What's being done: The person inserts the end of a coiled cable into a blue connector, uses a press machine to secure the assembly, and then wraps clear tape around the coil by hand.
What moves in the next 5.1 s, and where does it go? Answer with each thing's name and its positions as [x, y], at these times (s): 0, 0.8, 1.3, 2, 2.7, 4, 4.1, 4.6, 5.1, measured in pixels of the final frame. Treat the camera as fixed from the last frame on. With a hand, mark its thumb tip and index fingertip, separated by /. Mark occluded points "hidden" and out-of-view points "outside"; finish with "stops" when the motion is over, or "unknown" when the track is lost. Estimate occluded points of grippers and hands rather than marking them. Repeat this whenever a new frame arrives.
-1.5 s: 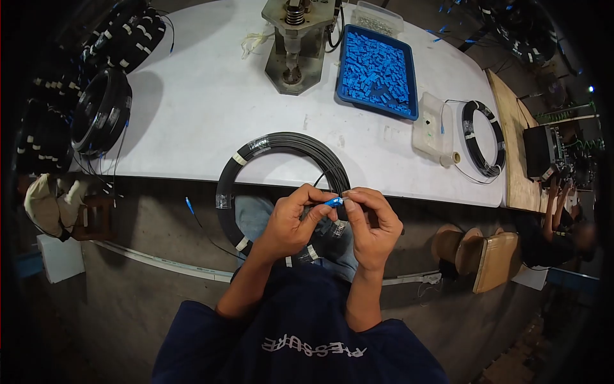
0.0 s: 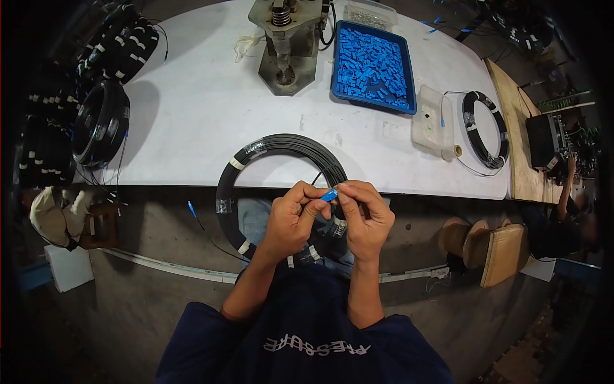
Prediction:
blue connector: [329, 196] [330, 184] [328, 182] [329, 180] [329, 175] [273, 124] [271, 128] [269, 127] [274, 129]
left hand: [323, 198]/[327, 196] [322, 190]/[329, 199] [320, 190]/[325, 200] [321, 188]/[326, 196] [321, 181]/[325, 192] [222, 215]/[179, 215] [222, 214]/[188, 217] [224, 200]/[211, 193] [213, 189]/[214, 180]
right hand: [341, 195]/[340, 186] [328, 191]/[337, 168] [326, 190]/[334, 169] [328, 188]/[333, 169] [328, 183]/[332, 168] [323, 175]/[339, 144] [323, 175]/[339, 144] [324, 174]/[337, 146] [327, 173]/[340, 150]

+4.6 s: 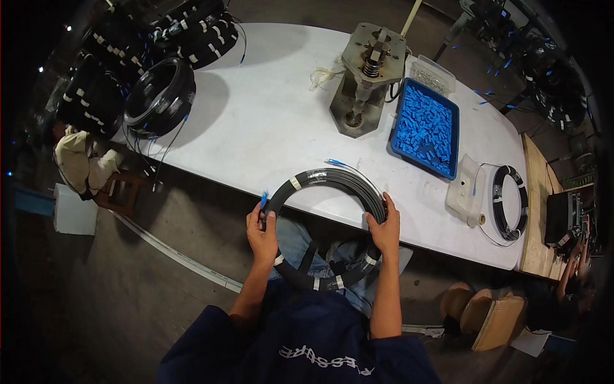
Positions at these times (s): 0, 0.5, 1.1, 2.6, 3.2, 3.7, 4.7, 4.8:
black cable coil: [324, 228] [327, 226] [334, 206] [351, 148] [345, 147] [339, 142] [348, 121] [348, 119]
blue connector: [333, 161] [336, 165] hidden [306, 80] [357, 15] [296, 59] [311, 39] [315, 43]
left hand: [273, 214]/[262, 203] [266, 200]/[268, 193] [285, 174]/[278, 181] [327, 126]/[316, 59] [306, 123]/[290, 62] [311, 117]/[307, 97] [325, 84]/[313, 75] [325, 80]/[313, 74]
right hand: [368, 216]/[385, 194] [370, 216]/[386, 198] [382, 202]/[397, 182] [435, 131]/[425, 112] [439, 116]/[434, 114] [418, 125]/[414, 134] [392, 96]/[415, 100] [388, 91]/[414, 91]

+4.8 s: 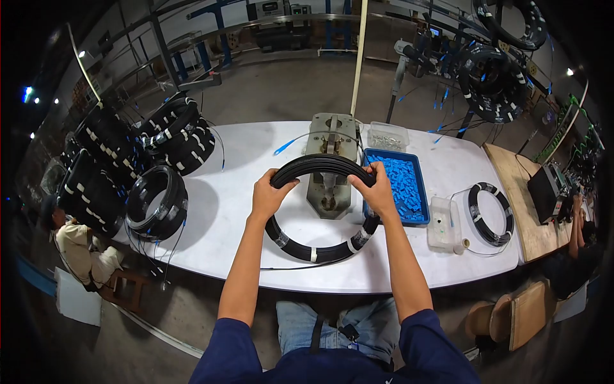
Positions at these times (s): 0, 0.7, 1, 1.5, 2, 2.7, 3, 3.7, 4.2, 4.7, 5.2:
blue connector: [281, 149] [275, 160] [274, 159] [282, 157] stops
roll of clear tape: [462, 245] [462, 245] [462, 245] [462, 245] [462, 245] [462, 245] [462, 245] [462, 254] [423, 280] [375, 294] [364, 286]
left hand: [295, 181]/[285, 177] [296, 187]/[288, 178] [291, 188]/[278, 171] [289, 200]/[267, 179] [310, 239]/[287, 223] [404, 286]/[405, 279] [446, 271]/[450, 261] [450, 261]/[453, 246] [416, 273]/[418, 272] [354, 283]/[355, 282] [335, 278]/[333, 274]
right hand: [346, 177]/[367, 167] [347, 181]/[366, 167] [352, 184]/[367, 176] [360, 202]/[380, 182] [372, 225]/[391, 206] [411, 282]/[414, 275] [450, 272]/[456, 267] [460, 255]/[467, 251] [428, 284]/[428, 271] [375, 297]/[374, 280] [354, 287]/[359, 275]

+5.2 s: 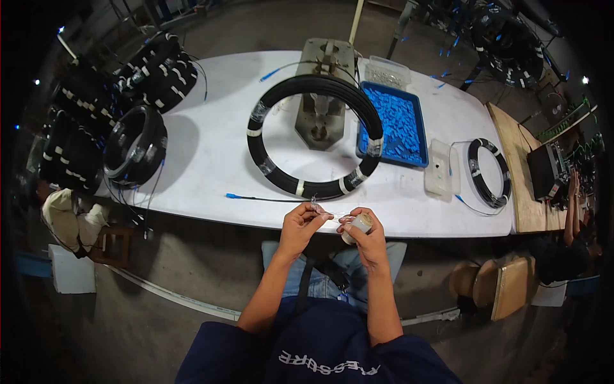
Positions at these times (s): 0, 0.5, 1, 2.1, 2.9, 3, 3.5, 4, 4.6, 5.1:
black cable coil: [315, 136] [316, 138] [326, 155] [338, 176] [329, 169] [326, 167] [332, 164] [332, 161] [323, 159] [322, 158]
blue connector: [267, 76] [271, 84] [276, 94] [308, 115] [291, 88] [285, 106] [278, 113] [279, 104] [262, 113] [257, 106]
roll of clear tape: [357, 228] [355, 187] [376, 181] [366, 116] [363, 130] [360, 139] [345, 174] [341, 187] [330, 159] [332, 170]
left hand: [325, 217]/[322, 212] [298, 98]/[287, 75] [311, 130]/[309, 105] [363, 163]/[339, 126] [341, 141]/[330, 124] [337, 137]/[328, 121] [330, 120]/[338, 122] [332, 113]/[340, 115] [325, 151]/[329, 114] [326, 137]/[331, 109]
right hand: [345, 227]/[351, 214] [341, 185]/[347, 166] [358, 183]/[365, 161] [366, 138]/[342, 91] [363, 153]/[359, 102] [361, 154]/[359, 112] [337, 184]/[345, 146] [328, 193]/[331, 167] [318, 167]/[313, 155] [330, 167]/[322, 151]

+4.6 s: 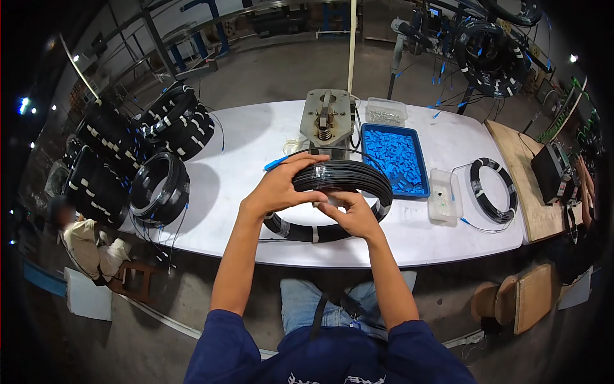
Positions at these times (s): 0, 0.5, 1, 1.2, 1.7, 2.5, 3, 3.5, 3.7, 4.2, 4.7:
blue connector: [272, 165] [267, 159] [279, 151] [268, 148] [269, 153] [268, 166] [259, 173] [250, 170] [254, 178] [264, 181] [258, 182]
roll of clear tape: [331, 200] [332, 209] [342, 205] [345, 205] [335, 208] [328, 194] [325, 192] [321, 190] [322, 185] [324, 175] [326, 165]
left hand: [323, 193]/[325, 162] [323, 182]/[326, 158] [337, 157]/[339, 153] [331, 154]/[327, 158] [339, 157]/[333, 154] [331, 209]/[335, 165] [316, 194]/[329, 156] [306, 193]/[318, 158] [312, 202]/[320, 175] [323, 204]/[328, 178] [331, 205]/[334, 173]
right hand: [320, 207]/[317, 197] [329, 206]/[322, 193] [338, 201]/[331, 190] [344, 201]/[335, 191] [331, 206]/[323, 196] [326, 201]/[320, 193] [322, 197]/[315, 194] [345, 218]/[346, 213] [357, 147]/[352, 146] [330, 168]/[319, 174] [317, 148]/[316, 170]

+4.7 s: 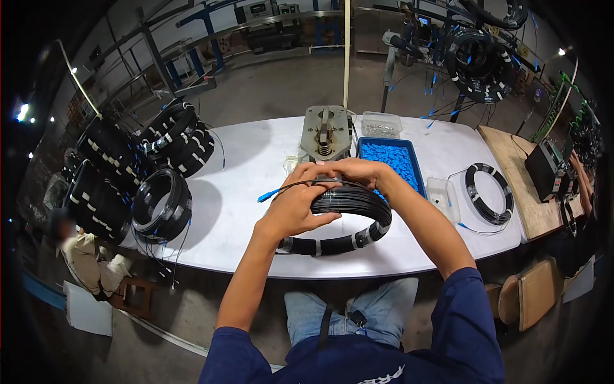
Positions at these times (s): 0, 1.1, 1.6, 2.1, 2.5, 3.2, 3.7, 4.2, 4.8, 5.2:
roll of clear tape: [328, 179] [333, 183] [329, 180] [326, 179] [324, 179] [327, 173] [323, 176] [320, 179] [331, 180] [325, 163]
left hand: [336, 216]/[337, 186] [330, 220]/[332, 189] [335, 219]/[338, 190] [331, 218]/[334, 189] [329, 219]/[329, 189] [333, 219]/[334, 188] [323, 225]/[331, 193] [321, 223]/[328, 193] [329, 219]/[328, 187] [333, 220]/[331, 187]
right hand: [319, 163]/[319, 184] [320, 174]/[304, 180] [339, 188]/[313, 175] [332, 190]/[313, 179] [327, 182]/[309, 170] [332, 180]/[318, 162] [328, 193]/[310, 169] [325, 190]/[308, 170] [330, 177]/[314, 176] [320, 177]/[312, 161]

